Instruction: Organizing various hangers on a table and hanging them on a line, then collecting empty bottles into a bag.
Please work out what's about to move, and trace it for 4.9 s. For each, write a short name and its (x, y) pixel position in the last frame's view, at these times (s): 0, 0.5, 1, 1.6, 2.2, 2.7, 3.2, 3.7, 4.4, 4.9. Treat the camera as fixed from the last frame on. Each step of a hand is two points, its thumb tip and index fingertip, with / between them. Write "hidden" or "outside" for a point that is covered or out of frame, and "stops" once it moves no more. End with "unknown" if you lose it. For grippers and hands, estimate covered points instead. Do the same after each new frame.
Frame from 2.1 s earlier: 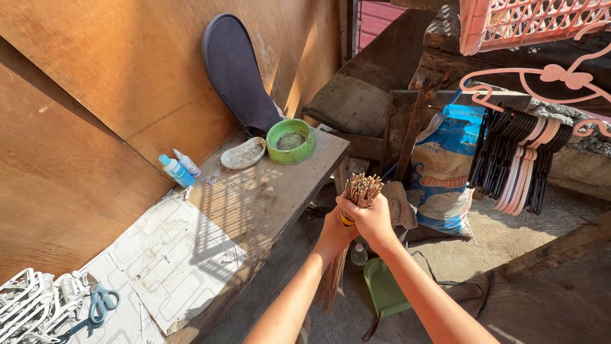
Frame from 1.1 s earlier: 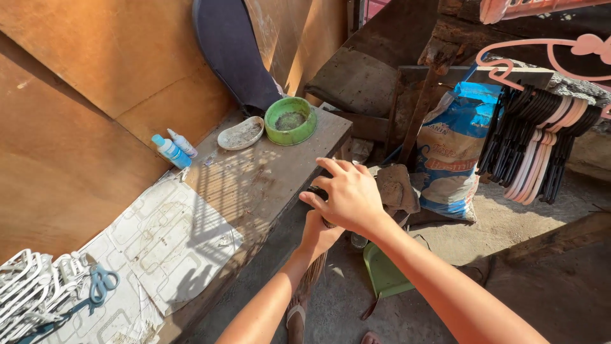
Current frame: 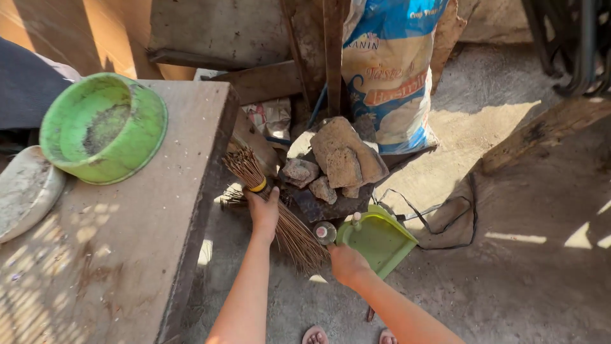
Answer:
stick broom with yellow band: (275, 212) (270, 205) (270, 223) stops
clear bottle with white cap: (325, 233) (323, 236) (311, 268) outside outside outside outside outside outside hidden
white oval dish: (24, 193) (24, 193) (24, 193) (24, 193) (33, 209) outside outside outside outside hidden
left hand: (278, 188)/(247, 181) (272, 193)/(234, 174) (249, 259)/(242, 232) (20, 304)/(6, 286) (43, 245)/(40, 237) outside outside outside outside outside
right hand: (339, 264)/(332, 247) (329, 248)/(311, 240) (282, 264)/(275, 249) unknown

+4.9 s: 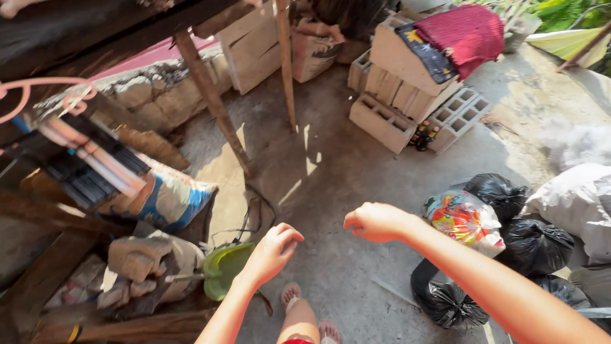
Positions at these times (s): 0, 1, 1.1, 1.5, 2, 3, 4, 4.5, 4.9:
dark glass bottle with red and white label: hidden (416, 132) (416, 132) (416, 132) (419, 133) (477, 161) outside outside outside
dark glass bottle with orange label: hidden (425, 140) (425, 140) (425, 140) (453, 145) (566, 164) outside outside outside
left hand: (292, 244)/(298, 238) (420, 122)/(409, 120) (431, 119)/(429, 114) (429, 130)/(435, 119) (421, 133)/(423, 130) (474, 156)/(486, 156) outside outside outside
right hand: (354, 232)/(346, 226) (490, 131)/(485, 129) (493, 131)/(489, 130) (453, 144)/(453, 143) (428, 141)/(431, 135) (571, 163)/(587, 162) outside outside outside

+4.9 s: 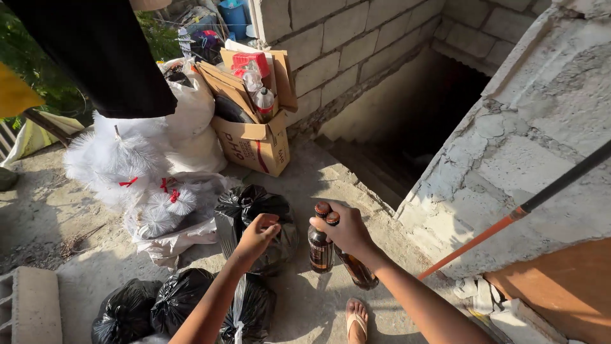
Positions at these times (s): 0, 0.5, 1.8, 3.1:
dark glass bottle with red and white label: (320, 244) (284, 172) (254, 178) (251, 193)
dark glass bottle with orange label: (353, 262) (306, 187) (261, 191) (256, 208)
large black garbage bag: (254, 227) (254, 225) (253, 240) (255, 230)
left hand: (279, 230)/(276, 218) (252, 215)/(248, 200) (236, 207)/(229, 205) (228, 201)/(232, 196)
right hand: (313, 224)/(319, 217) (281, 160)/(285, 158) (264, 168)/(266, 170) (268, 181)/(269, 184)

